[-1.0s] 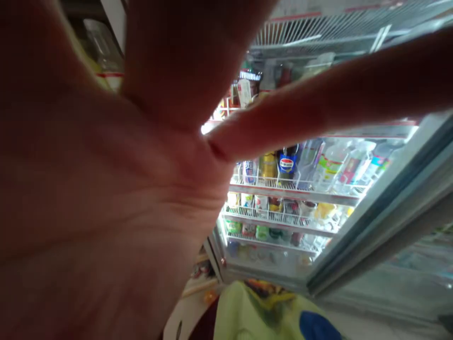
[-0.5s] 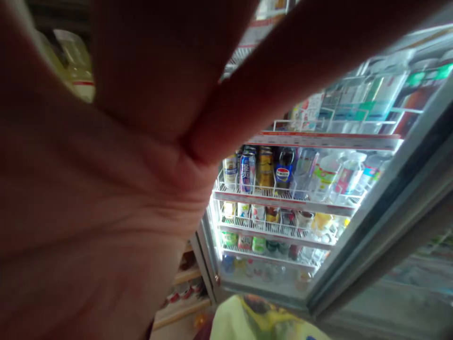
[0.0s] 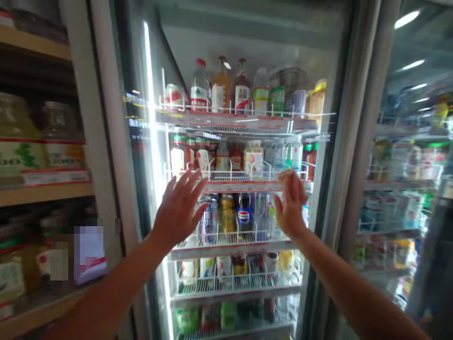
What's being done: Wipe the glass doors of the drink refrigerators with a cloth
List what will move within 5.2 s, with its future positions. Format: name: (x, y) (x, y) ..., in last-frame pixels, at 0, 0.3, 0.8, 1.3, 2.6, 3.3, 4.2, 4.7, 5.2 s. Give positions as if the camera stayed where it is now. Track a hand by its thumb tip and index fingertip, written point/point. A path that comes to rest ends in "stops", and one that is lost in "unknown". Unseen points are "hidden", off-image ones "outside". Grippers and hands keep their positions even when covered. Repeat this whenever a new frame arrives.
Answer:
small beige cloth: (287, 178) (281, 152) (243, 143) (295, 103) (267, 152) (194, 163) (233, 174) (169, 172) (206, 194)
left hand: (207, 203)/(206, 178) (203, 203)/(201, 181) (198, 198)/(192, 175) (198, 193)/(188, 171) (197, 194)/(187, 171) (215, 182)/(205, 155) (219, 185)/(237, 171) (187, 198)/(193, 176) (201, 212)/(213, 195)
right hand: (276, 197)/(280, 178) (276, 173)/(280, 154) (260, 152)/(246, 133) (284, 124)/(287, 102) (263, 176)/(267, 154) (274, 201)/(284, 183) (276, 202)/(285, 184) unknown

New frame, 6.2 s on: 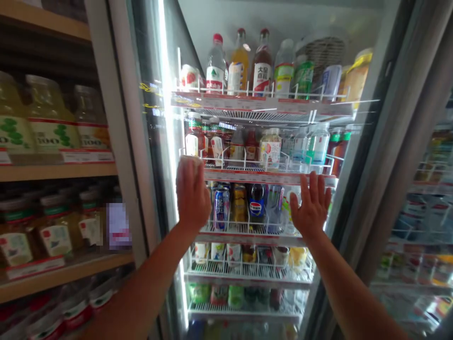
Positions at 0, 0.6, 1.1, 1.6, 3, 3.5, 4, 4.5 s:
small beige cloth: (190, 165) (215, 142) (225, 146) (242, 172) (221, 197) (246, 188) (274, 200) (281, 189)
left hand: (205, 190)/(208, 167) (223, 171)/(235, 150) (219, 163)/(233, 145) (227, 184)/(251, 175) (206, 206)/(227, 196) (245, 221)/(239, 192) (208, 223)/(216, 212) (195, 218)/(186, 204)
right hand: (291, 195)/(304, 177) (291, 195)/(303, 177) (291, 196)/(303, 178) (290, 195)/(302, 178) (292, 196)/(304, 178) (246, 217)/(248, 195) (273, 214)/(275, 199) (282, 205)/(282, 188)

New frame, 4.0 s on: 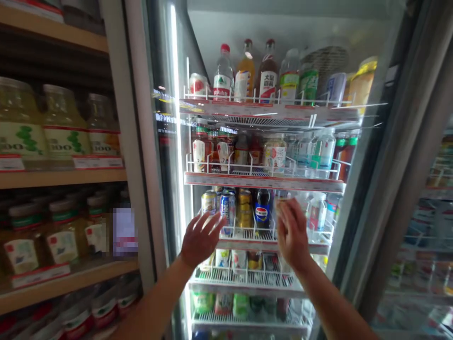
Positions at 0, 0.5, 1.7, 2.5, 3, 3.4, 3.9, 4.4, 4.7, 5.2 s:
small beige cloth: (285, 205) (291, 194) (272, 169) (270, 131) (261, 104) (239, 96) (253, 111) (258, 105) (250, 124) (292, 130)
left hand: (217, 228)/(226, 217) (204, 223)/(196, 209) (186, 182)/(186, 159) (180, 155)/(183, 136) (203, 137)/(199, 109) (203, 137)/(200, 110) (200, 138)/(201, 111) (202, 138)/(204, 111) (204, 138)/(204, 112) (214, 176)/(212, 150)
right hand: (283, 219)/(287, 203) (292, 210)/(293, 193) (267, 193)/(266, 175) (275, 155)/(264, 130) (270, 124)/(262, 100) (252, 111)/(241, 89) (270, 115)/(263, 97) (262, 125)/(253, 107) (257, 143)/(246, 125) (291, 155)/(287, 128)

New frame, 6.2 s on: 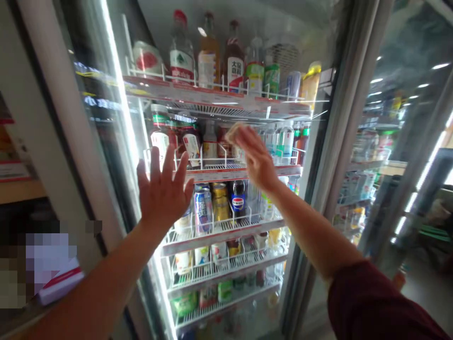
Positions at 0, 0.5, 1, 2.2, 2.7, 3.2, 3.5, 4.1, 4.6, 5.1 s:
small beige cloth: (236, 134) (260, 129) (224, 163) (237, 169) (203, 183) (192, 181) (198, 162) (242, 179) (229, 152) (217, 176)
left hand: (193, 182)/(187, 154) (189, 181)/(187, 154) (179, 180)/(184, 157) (169, 183)/(182, 163) (202, 211)/(210, 189) (203, 200)/(202, 176) (201, 179)/(205, 156) (224, 181)/(242, 170) (226, 171)/(240, 153) (221, 197)/(229, 179)
right hand: (249, 152)/(238, 131) (260, 153)/(256, 129) (238, 176)/(223, 162) (250, 186)/(244, 172) (208, 210)/(216, 181) (268, 201)/(275, 186) (269, 201)/(275, 186) (270, 202)/(275, 187) (274, 203)/(276, 189) (274, 204)/(275, 190)

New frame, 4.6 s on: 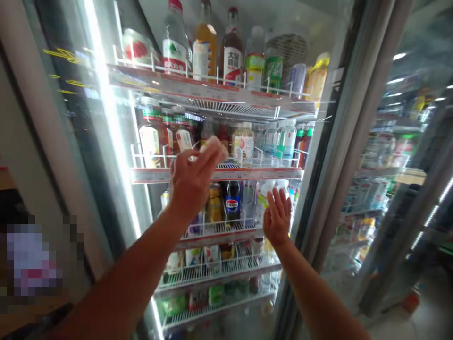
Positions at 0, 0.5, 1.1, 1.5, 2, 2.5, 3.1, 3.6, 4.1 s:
small beige cloth: (217, 150) (203, 177) (211, 227) (204, 222) (202, 218) (195, 202) (227, 205) (212, 172) (232, 140)
left hand: (214, 172)/(228, 153) (207, 200)/(215, 181) (197, 237)/(213, 223) (190, 235)/(202, 219) (193, 235)/(206, 218) (193, 222)/(202, 205) (213, 216)/(227, 201) (199, 185)/(218, 171) (221, 150)/(242, 136)

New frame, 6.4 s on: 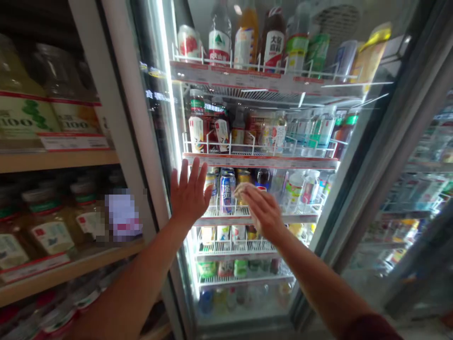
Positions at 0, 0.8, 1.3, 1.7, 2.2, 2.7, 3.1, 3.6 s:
small beige cloth: (245, 194) (257, 151) (251, 158) (243, 142) (251, 168) (298, 149) (278, 169) (311, 165)
right hand: (255, 200)/(248, 187) (267, 165)/(259, 145) (267, 166)/(254, 150) (261, 153)/(246, 133) (265, 173)/(250, 158) (301, 168)/(300, 151) (285, 184)/(283, 171) (306, 183)/(313, 167)

